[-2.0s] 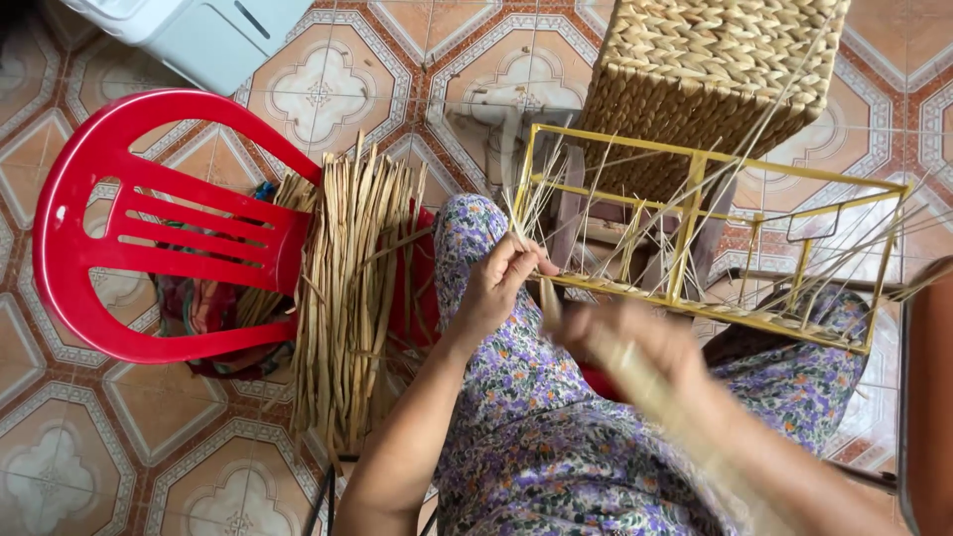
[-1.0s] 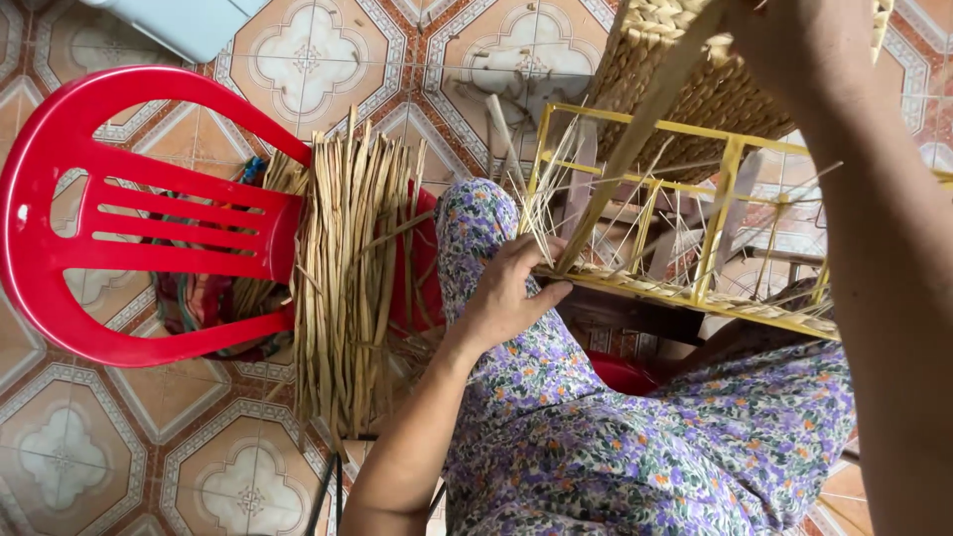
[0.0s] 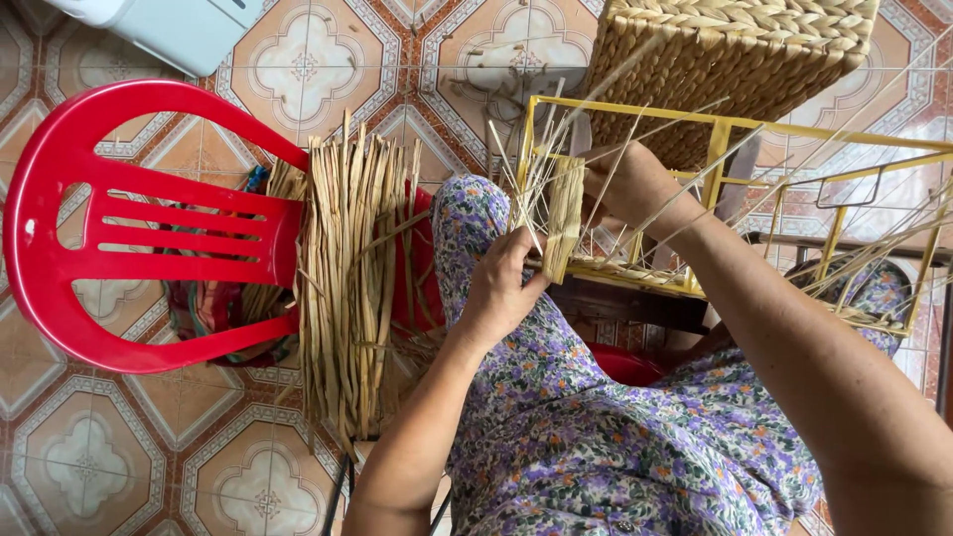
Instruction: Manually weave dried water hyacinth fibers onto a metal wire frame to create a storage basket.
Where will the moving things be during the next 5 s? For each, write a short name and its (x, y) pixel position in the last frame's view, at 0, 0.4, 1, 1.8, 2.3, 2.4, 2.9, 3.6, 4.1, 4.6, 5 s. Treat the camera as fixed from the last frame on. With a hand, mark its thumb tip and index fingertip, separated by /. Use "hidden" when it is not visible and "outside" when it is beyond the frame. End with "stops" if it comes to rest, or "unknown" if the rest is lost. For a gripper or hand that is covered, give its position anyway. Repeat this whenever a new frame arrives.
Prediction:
flat dried water hyacinth strand: (566, 186) (564, 208) (576, 189) (590, 398) (774, 347) (789, 298) (654, 91) (615, 81) (631, 82) (635, 139) (662, 163)
yellow wire basket frame: (715, 213) (717, 213) (722, 217) (721, 217) (730, 228) (730, 228) (721, 218) (724, 188) (723, 173) stops
left hand: (554, 268)/(542, 245) (557, 276)/(549, 252) (556, 247)/(550, 255) (554, 247)/(541, 251) (546, 273)/(533, 239) (550, 293)/(533, 258) (568, 226)/(567, 233) (582, 200)/(582, 213) (573, 227)/(570, 222) (573, 264)/(564, 243) (578, 261)/(569, 248)
right hand: (585, 194)/(577, 174) (574, 201)/(567, 204) (565, 313)/(561, 283) (577, 358)/(553, 331) (771, 342)/(749, 330) (757, 291)/(739, 276) (706, 334)/(662, 305) (617, 135)/(597, 110) (617, 188)/(590, 153) (636, 121)/(641, 109) (659, 147)/(652, 142)

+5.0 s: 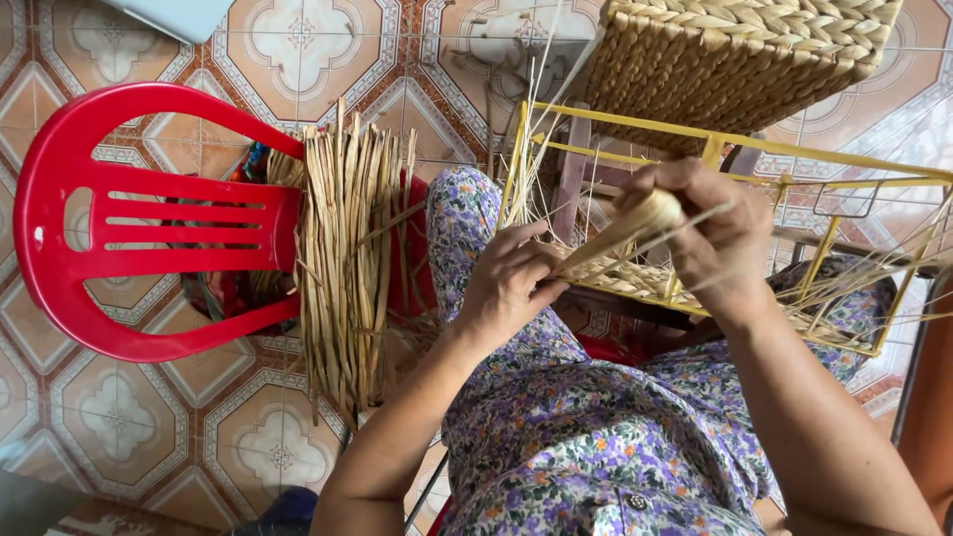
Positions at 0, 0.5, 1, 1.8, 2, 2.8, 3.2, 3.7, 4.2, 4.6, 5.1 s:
flat dried water hyacinth strand: (643, 219) (636, 181) (618, 179) (584, 214) (570, 249) (610, 377) (640, 335) (680, 177) (636, 114) (663, 116) (596, 201)
yellow wire basket frame: (706, 226) (704, 225) (703, 226) (695, 234) (690, 234) (685, 231) (688, 237) (682, 245) (698, 232) (697, 229) (698, 224)
left hand: (565, 288)/(555, 275) (562, 283)/(550, 266) (557, 282)/(547, 258) (550, 262)/(552, 225) (548, 260)/(550, 218) (548, 270)/(555, 267) (558, 290)/(555, 273) (558, 231)/(551, 263) (559, 287)/(551, 259) (565, 287)/(552, 263) (564, 283)/(552, 268)
right hand: (639, 205)/(635, 193) (637, 181)/(627, 171) (614, 183)/(604, 189) (559, 321)/(553, 296) (562, 361)/(563, 356) (609, 404)/(591, 377) (597, 291)/(577, 284) (667, 223)/(647, 212) (660, 82)/(689, 51) (685, 72)/(692, 50) (603, 180)/(588, 194)

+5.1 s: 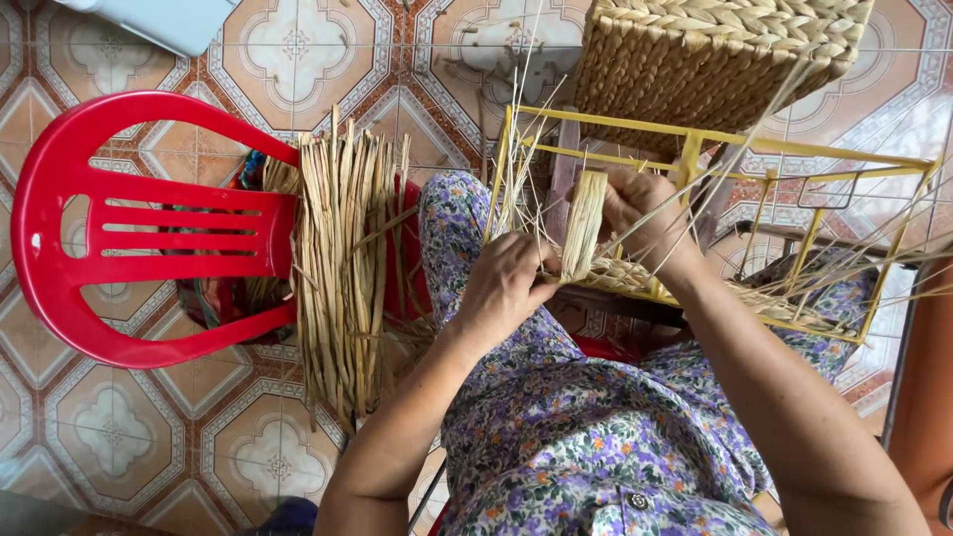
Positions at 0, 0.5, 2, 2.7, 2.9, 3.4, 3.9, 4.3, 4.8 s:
flat dried water hyacinth strand: (587, 201) (583, 202) (573, 227) (600, 397) (585, 405) (730, 372) (504, 321) (552, 273) (662, 131)
left hand: (559, 283)/(546, 268) (551, 280)/(542, 268) (566, 272)/(548, 266) (565, 268)/(544, 264) (566, 270)/(546, 266) (562, 304)/(562, 283) (574, 250)/(559, 260) (556, 250)/(553, 248) (578, 316)/(555, 290)
right hand: (593, 180)/(579, 195) (590, 180)/(577, 194) (695, 249)/(688, 227) (642, 476)/(643, 483) (588, 368)/(556, 334) (657, 343)/(641, 337) (655, 251)/(637, 238) (588, 218)/(583, 188) (698, 84)/(767, 10)

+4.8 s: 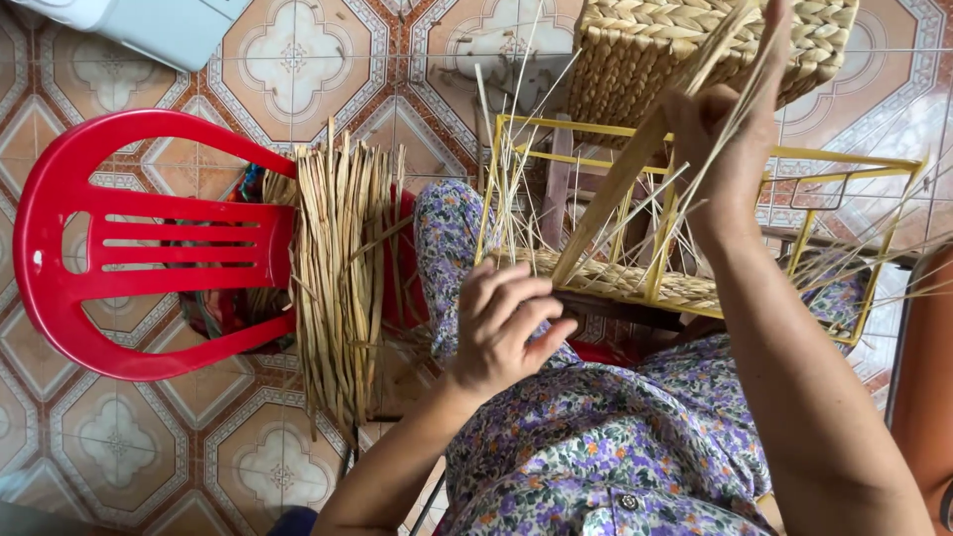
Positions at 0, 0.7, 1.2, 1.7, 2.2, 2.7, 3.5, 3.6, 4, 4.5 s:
flat dried water hyacinth strand: (648, 137) (613, 209) (595, 210) (578, 223) (589, 226) (579, 329) (599, 391) (599, 394) (531, 339) (605, 331)
left hand: (570, 320)/(547, 295) (573, 291)/(554, 283) (569, 289)/(551, 270) (557, 290)/(551, 267) (561, 266)/(552, 271) (561, 264)/(548, 265) (557, 270)/(562, 279) (552, 268)/(558, 280) (565, 256)/(560, 262) (571, 249)/(553, 263)
right hand: (682, 90)/(746, 18) (619, 197)/(604, 202) (605, 196)/(587, 200) (589, 213)/(575, 208) (627, 320)/(630, 308) (610, 412)/(607, 409) (607, 409)/(600, 394) (597, 398)/(590, 382) (761, 154)/(736, 139) (574, 272)/(558, 237)

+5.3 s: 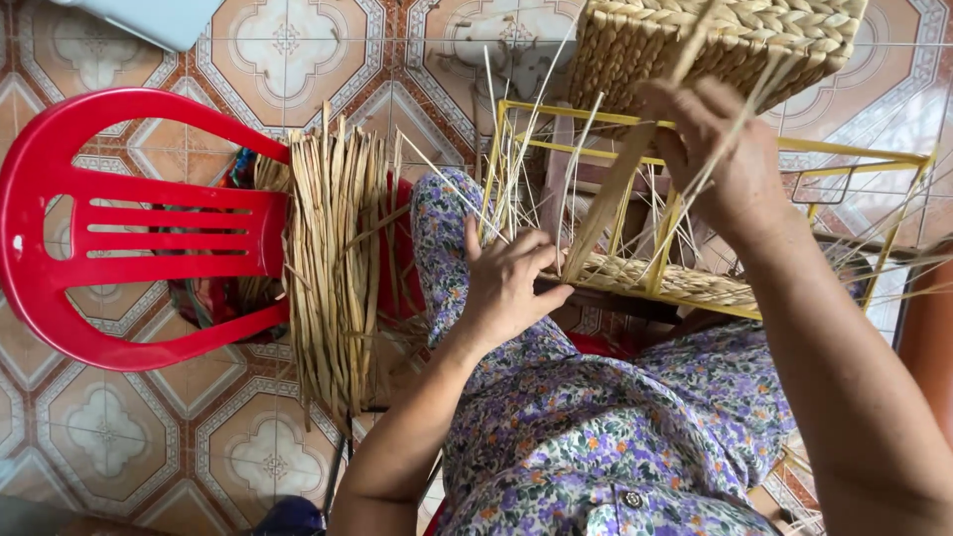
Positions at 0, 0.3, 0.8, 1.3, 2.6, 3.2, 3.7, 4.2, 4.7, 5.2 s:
flat dried water hyacinth strand: (633, 149) (610, 194) (592, 213) (588, 229) (600, 376) (674, 390) (595, 405) (655, 168) (633, 163) (625, 209)
left hand: (572, 293)/(555, 262) (577, 291)/(560, 279) (573, 287)/(556, 266) (573, 283)/(558, 271) (576, 268)/(556, 269) (568, 257)/(557, 258) (530, 310)/(530, 292) (581, 243)/(573, 249) (569, 240)/(563, 246) (587, 289)/(576, 277)
right hand: (656, 116)/(651, 99) (620, 174)/(619, 161) (599, 192)/(590, 208) (600, 226)/(593, 227) (637, 460)/(640, 456) (631, 378)/(613, 359) (552, 386)/(538, 351) (676, 267)/(661, 250) (615, 192)/(611, 156) (647, 198)/(643, 179)

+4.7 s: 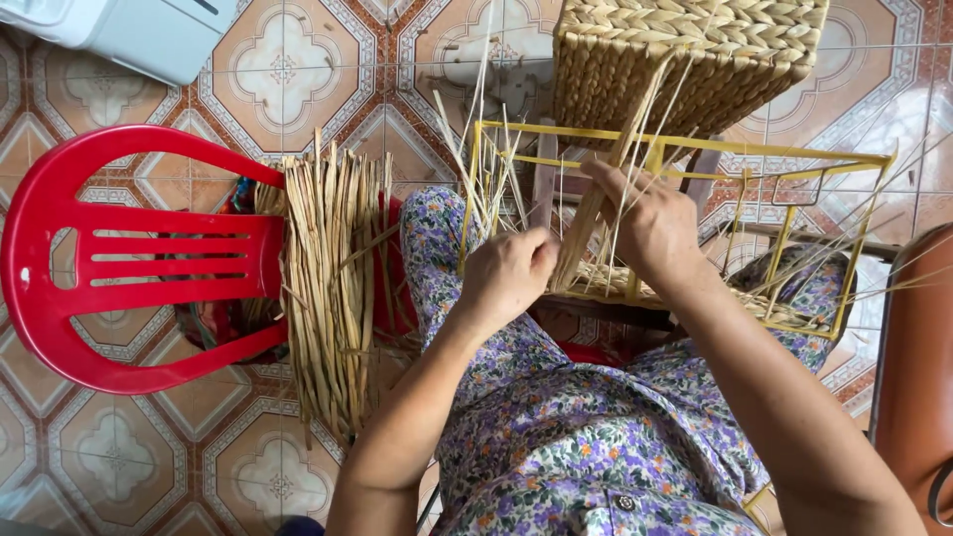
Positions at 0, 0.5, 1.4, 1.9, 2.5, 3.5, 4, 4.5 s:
flat dried water hyacinth strand: (610, 171) (604, 215) (598, 223) (587, 225) (585, 225) (577, 245) (604, 381) (678, 388)
left hand: (554, 247)/(549, 254) (574, 295)/(562, 284) (581, 297)/(560, 282) (567, 297)/(553, 268) (572, 291)/(552, 270) (557, 274)/(555, 245) (561, 271)/(559, 241) (569, 278)/(569, 283)
right hand: (595, 199)/(588, 165) (625, 204)/(621, 186) (610, 199)/(606, 203) (601, 201)/(597, 211) (599, 203)/(596, 211) (579, 322)/(572, 303) (627, 360)/(601, 335) (652, 386)/(625, 361)

